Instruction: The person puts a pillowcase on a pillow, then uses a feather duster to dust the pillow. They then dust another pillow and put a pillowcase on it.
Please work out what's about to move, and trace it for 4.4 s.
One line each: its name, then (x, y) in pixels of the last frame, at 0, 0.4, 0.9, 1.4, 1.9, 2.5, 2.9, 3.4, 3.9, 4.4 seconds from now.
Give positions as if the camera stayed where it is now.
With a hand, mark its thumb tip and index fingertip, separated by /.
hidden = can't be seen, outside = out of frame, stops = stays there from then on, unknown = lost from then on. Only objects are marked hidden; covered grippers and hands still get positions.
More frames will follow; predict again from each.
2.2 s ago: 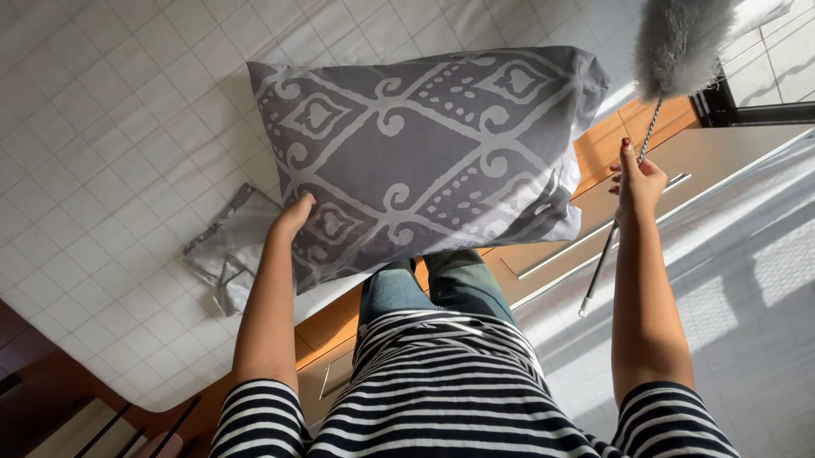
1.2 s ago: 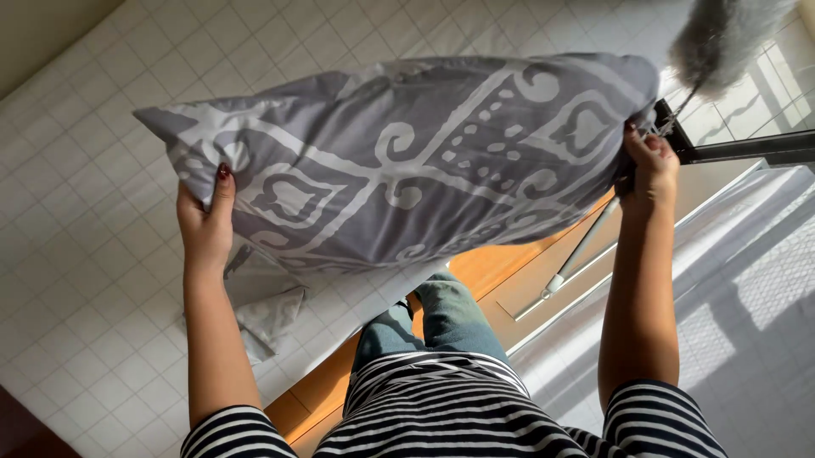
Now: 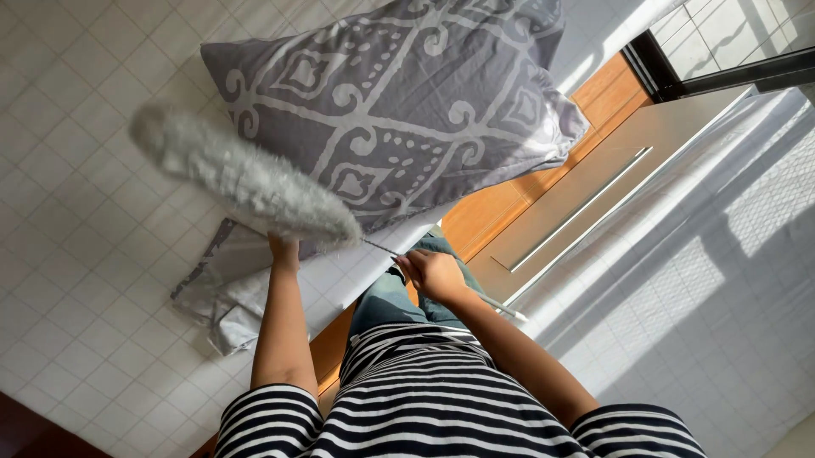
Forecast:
grey patterned pillow: (388, 114) (395, 97) (410, 97) (401, 103) (395, 106) (402, 111) (396, 127) (398, 127) (404, 126) (388, 143)
grey feather duster: (274, 191) (457, 176) (391, 119) (619, 72) (508, 35) (366, 147) (650, 147) (468, 155) (324, 184) (575, 109)
left hand: (294, 210)/(284, 215) (290, 207)/(280, 219) (305, 187)/(261, 183) (361, 152)/(301, 141) (388, 151)/(327, 127) (304, 205)/(286, 201) (292, 210)/(281, 233) (269, 191)/(281, 186) (278, 211)/(293, 199) (279, 237)/(294, 234)
right hand: (407, 256)/(418, 260) (530, 262)/(530, 276) (476, 228)/(475, 234) (573, 192)/(557, 216) (565, 138)/(574, 171) (464, 217)/(465, 221) (597, 252)/(579, 278) (507, 266)/(502, 291) (449, 266)/(453, 279) (553, 194)/(546, 222)

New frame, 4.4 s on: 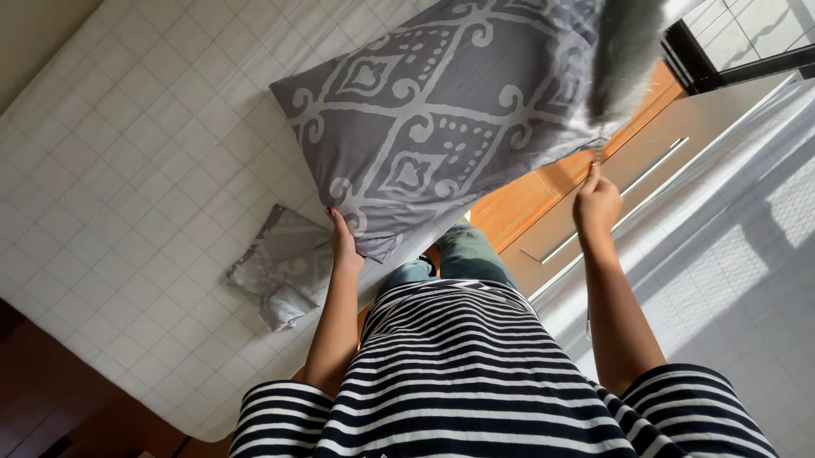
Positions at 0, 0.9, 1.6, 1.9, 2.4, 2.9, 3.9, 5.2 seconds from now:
grey patterned pillow: (433, 121) (436, 125) (440, 119) (432, 127) (425, 122) (425, 122) (453, 87) outside
grey feather duster: (621, 70) (543, 49) (693, 67) (414, 66) (231, 181) (208, 155) (243, 154) (243, 154)
left hand: (330, 210)/(341, 211) (340, 224)/(352, 237) (354, 243)/(337, 250) (390, 222)/(371, 212) (340, 243)/(349, 238) (280, 250)/(280, 251) (333, 161)/(335, 189) outside
right hand: (594, 165)/(587, 193) (554, 154)/(557, 183) (652, 148)/(635, 174) (463, 163)/(457, 166) (318, 262)/(311, 239) (450, 204)/(451, 200) (563, 56)/(557, 80) outside

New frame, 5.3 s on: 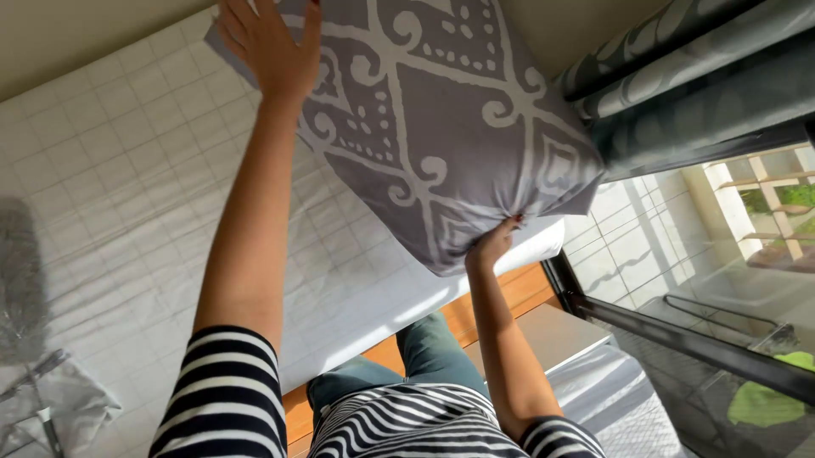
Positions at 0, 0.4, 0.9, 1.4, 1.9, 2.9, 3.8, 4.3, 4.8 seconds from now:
grey patterned pillow: (427, 114) (429, 109) (431, 125) (434, 141) (442, 138) (451, 142) (450, 149) (448, 155) (451, 157)
left hand: (311, 7)/outside (414, 232)/(380, 232) (430, 265)/(420, 269) (407, 296)/(412, 301) (409, 309)/(406, 307) (409, 286)/(403, 287) (410, 282)/(414, 279) (395, 322)/(406, 318) (427, 295)/(418, 298)
right hand: (518, 220)/(498, 221) (476, 231)/(473, 251) (527, 249)/(532, 250) (544, 223)/(552, 226) (562, 232)/(572, 226) (435, 251)/(427, 234) (484, 254)/(475, 232) (566, 220)/(577, 225) (586, 212)/(597, 213)

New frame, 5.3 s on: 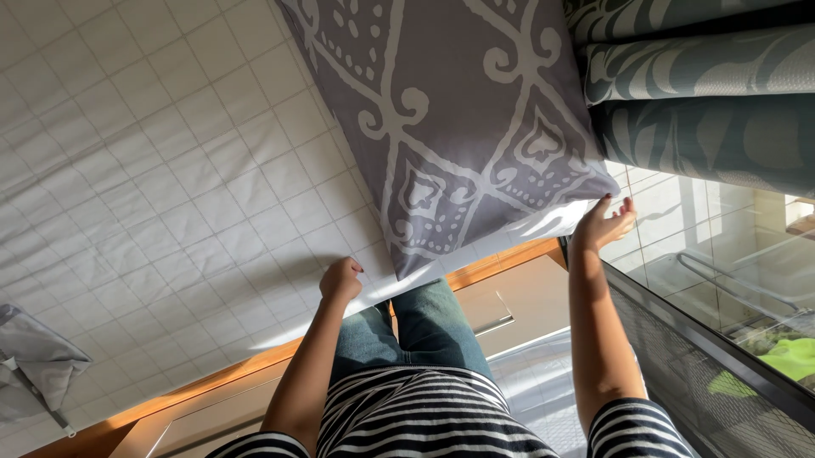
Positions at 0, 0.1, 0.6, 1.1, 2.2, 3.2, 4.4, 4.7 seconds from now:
grey feather duster: (32, 392) (32, 392) (32, 392) (32, 392) (32, 392) outside outside outside
left hand: (351, 282)/(360, 274) (341, 276)/(349, 259) (322, 313)/(318, 285) (210, 397)/(203, 374) outside (64, 412)/(77, 422) outside outside
right hand: (609, 195)/(627, 199) (583, 201)/(603, 204) (379, 258)/(390, 238) (240, 377)/(240, 363) outside/(164, 448) (124, 433)/(136, 428) outside outside

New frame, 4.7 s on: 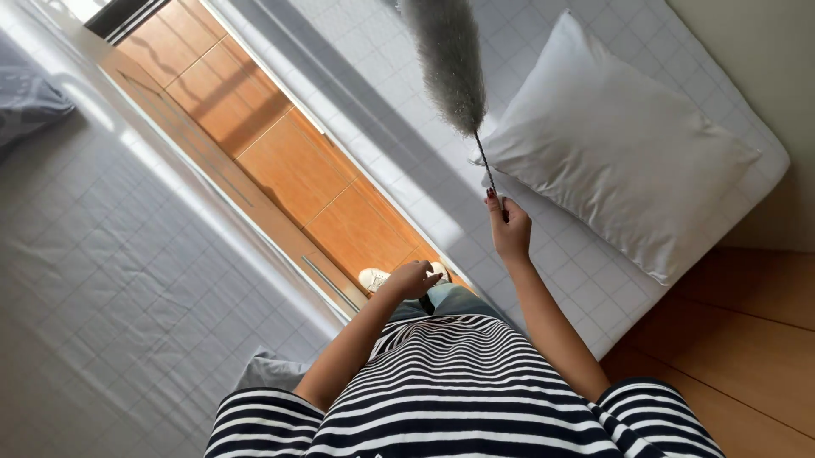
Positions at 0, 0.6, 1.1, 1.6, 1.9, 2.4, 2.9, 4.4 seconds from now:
grey feather duster: (455, 79) (674, 182) (649, 187) (647, 188) (648, 187) (653, 184) (648, 184) (604, 132)
white pillow: (614, 146) (614, 146) (614, 146) (619, 151) (622, 147) (621, 150) (621, 149) (556, 186)
left hand: (441, 276)/(429, 272) (502, 235)/(496, 233) (507, 182)/(500, 175) (505, 165)/(478, 157) (516, 152)/(470, 140) (503, 140)/(471, 138) (515, 132)/(490, 148) (396, 271)/(411, 263)
right hand: (489, 196)/(488, 212) (638, 295)/(634, 295) (603, 286)/(598, 297) (606, 286)/(596, 297) (608, 285)/(601, 294) (621, 278)/(611, 292) (615, 284)/(600, 293) (594, 259)/(587, 279)

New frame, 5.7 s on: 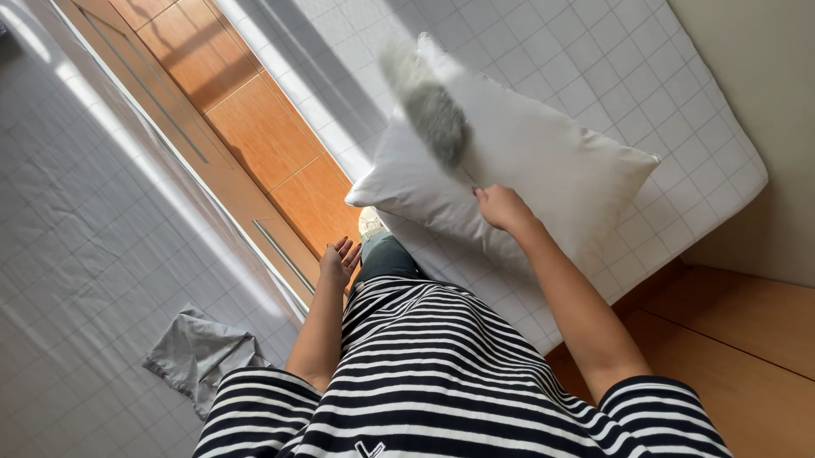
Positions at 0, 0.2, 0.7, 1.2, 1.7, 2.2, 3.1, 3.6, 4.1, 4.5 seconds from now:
grey feather duster: (436, 121) (356, 210) (383, 190) (431, 151) (505, 137) (535, 134) (420, 210) (633, 199) (469, 181) (619, 183)
left hand: (327, 244)/(346, 238) (326, 240)/(344, 235) (318, 255)/(336, 249) (313, 262)/(332, 254) (323, 252)/(344, 246) (343, 232)/(364, 227) (338, 240)/(358, 235) (351, 225)/(364, 219) (374, 183)/(376, 171) (381, 177)/(369, 163)
right hand: (479, 185)/(489, 205) (462, 221)/(486, 240) (467, 236)/(480, 246) (469, 256)/(478, 270) (497, 255)/(498, 279) (540, 265)/(539, 286) (501, 281)/(508, 295) (581, 285)/(568, 295) (530, 280)/(531, 300) (570, 291)/(559, 305)

